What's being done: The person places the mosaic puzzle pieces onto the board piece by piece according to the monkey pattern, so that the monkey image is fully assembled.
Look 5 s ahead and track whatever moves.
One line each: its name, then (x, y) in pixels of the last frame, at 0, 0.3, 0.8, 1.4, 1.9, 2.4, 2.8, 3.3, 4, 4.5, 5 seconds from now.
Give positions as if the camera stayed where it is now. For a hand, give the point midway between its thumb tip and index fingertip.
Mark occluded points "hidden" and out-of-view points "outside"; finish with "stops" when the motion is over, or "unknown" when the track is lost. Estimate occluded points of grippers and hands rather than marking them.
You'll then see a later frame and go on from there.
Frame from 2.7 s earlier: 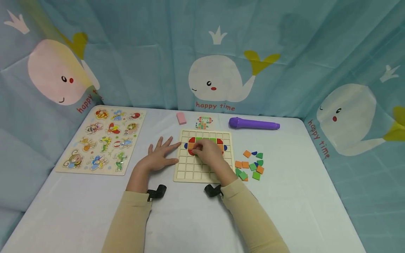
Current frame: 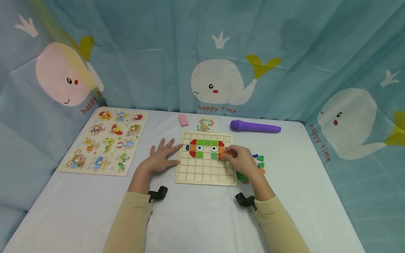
orange square tile: (221, 154) (216, 154) (207, 157) (199, 162) stops
orange square tile: (248, 156) (248, 156) (248, 156) (248, 156) (248, 156) (248, 156) (248, 156) (248, 156) (246, 155) (223, 157) (208, 162)
right hand: (220, 156) (214, 155) (204, 157) (195, 161) (201, 159) (218, 153) (231, 152) (243, 153) (240, 157) (219, 157) (205, 161)

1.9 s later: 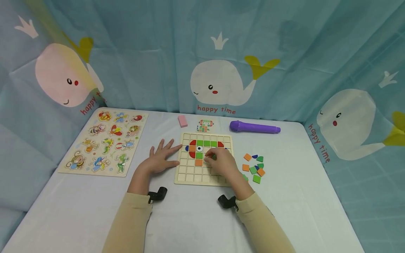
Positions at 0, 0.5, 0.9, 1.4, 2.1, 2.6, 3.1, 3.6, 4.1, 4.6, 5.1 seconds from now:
orange square tile: (247, 157) (247, 157) (247, 157) (247, 157) (246, 156) (223, 158) (207, 162) stops
right hand: (201, 159) (217, 153) (231, 153) (243, 154) (239, 157) (218, 158) (204, 161) (206, 162) (224, 160) (240, 165) (243, 168)

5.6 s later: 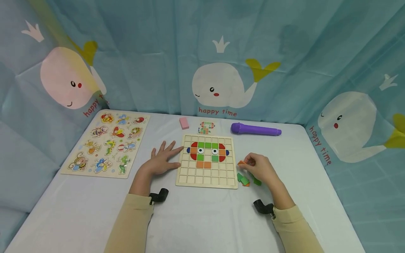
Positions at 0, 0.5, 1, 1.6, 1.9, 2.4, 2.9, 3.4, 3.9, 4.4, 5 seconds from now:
orange square tile: (242, 163) (228, 165) (214, 167) (207, 172) stops
orange square tile: (263, 174) (263, 174) (263, 174) (263, 174) (263, 174) (263, 174) (263, 174) (263, 174) (266, 174) (263, 167) (244, 162)
right hand: (239, 167) (225, 165) (211, 169) (203, 172) (207, 171) (228, 166) (243, 166) (258, 172) (264, 176) (258, 171) (240, 163)

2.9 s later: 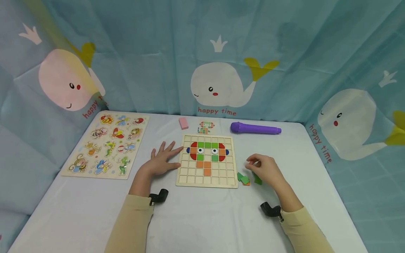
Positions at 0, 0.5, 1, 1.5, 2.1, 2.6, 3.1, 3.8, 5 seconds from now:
orange square tile: (263, 172) (263, 172) (266, 173) (262, 167) (243, 161) (227, 166) (213, 173) (207, 180) (207, 180)
right hand: (243, 165) (258, 171) (264, 175) (258, 170) (240, 162) (223, 167) (209, 174) (203, 180) (231, 166)

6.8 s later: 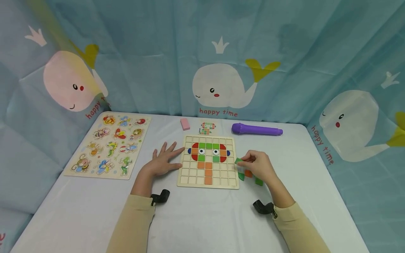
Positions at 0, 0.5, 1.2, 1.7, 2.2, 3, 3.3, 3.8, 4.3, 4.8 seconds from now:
green square tile: (239, 162) (218, 162) (203, 170) stops
green square tile: (256, 172) (256, 172) (256, 172) (256, 172) (256, 172) (256, 172) (256, 172) (256, 172) (254, 170) (250, 160)
right hand: (236, 164) (217, 164) (200, 170) (197, 172) (202, 169) (231, 169) (242, 169) (252, 172) (251, 171) (247, 163)

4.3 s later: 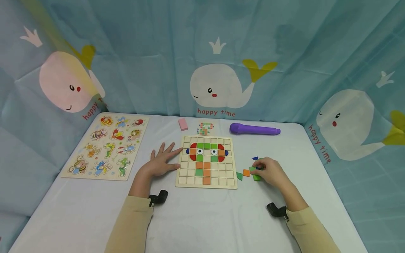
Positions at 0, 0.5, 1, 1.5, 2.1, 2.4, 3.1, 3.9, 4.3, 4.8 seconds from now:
green square tile: (252, 169) (248, 160) (233, 162) (217, 165) (200, 178) stops
right hand: (249, 171) (245, 163) (230, 163) (214, 167) (197, 177) (195, 180) (209, 176) (237, 176) (235, 178) (237, 170)

